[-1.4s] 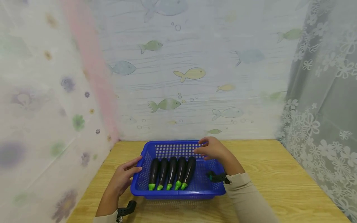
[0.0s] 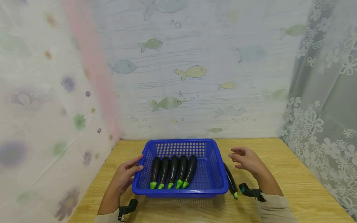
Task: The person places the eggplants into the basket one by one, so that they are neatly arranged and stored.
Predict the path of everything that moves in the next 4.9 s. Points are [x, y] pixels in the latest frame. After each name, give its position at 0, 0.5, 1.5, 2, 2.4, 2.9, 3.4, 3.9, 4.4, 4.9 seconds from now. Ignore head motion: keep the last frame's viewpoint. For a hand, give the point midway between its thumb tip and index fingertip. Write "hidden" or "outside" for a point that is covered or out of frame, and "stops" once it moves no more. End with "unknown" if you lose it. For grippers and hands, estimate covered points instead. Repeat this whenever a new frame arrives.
dark purple eggplant with green stem: [231, 180] [231, 180] [231, 180] [230, 179] [231, 176] [232, 171] [233, 165] [231, 161] [227, 154] [213, 154]
right hand: [228, 152] [228, 161] [224, 166] [225, 167] [227, 165] [229, 156] [230, 151] [228, 148] [224, 142] [211, 142]

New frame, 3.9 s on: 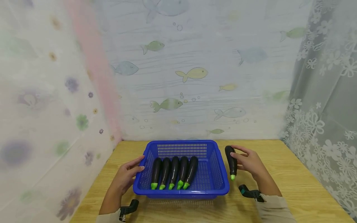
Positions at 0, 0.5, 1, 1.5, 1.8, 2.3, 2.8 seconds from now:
dark purple eggplant with green stem: [232, 162] [228, 155] [214, 155] [205, 160] [202, 165] [201, 168] hidden
right hand: [229, 149] [225, 143] [212, 143] [203, 148] [200, 153] [199, 156] unknown

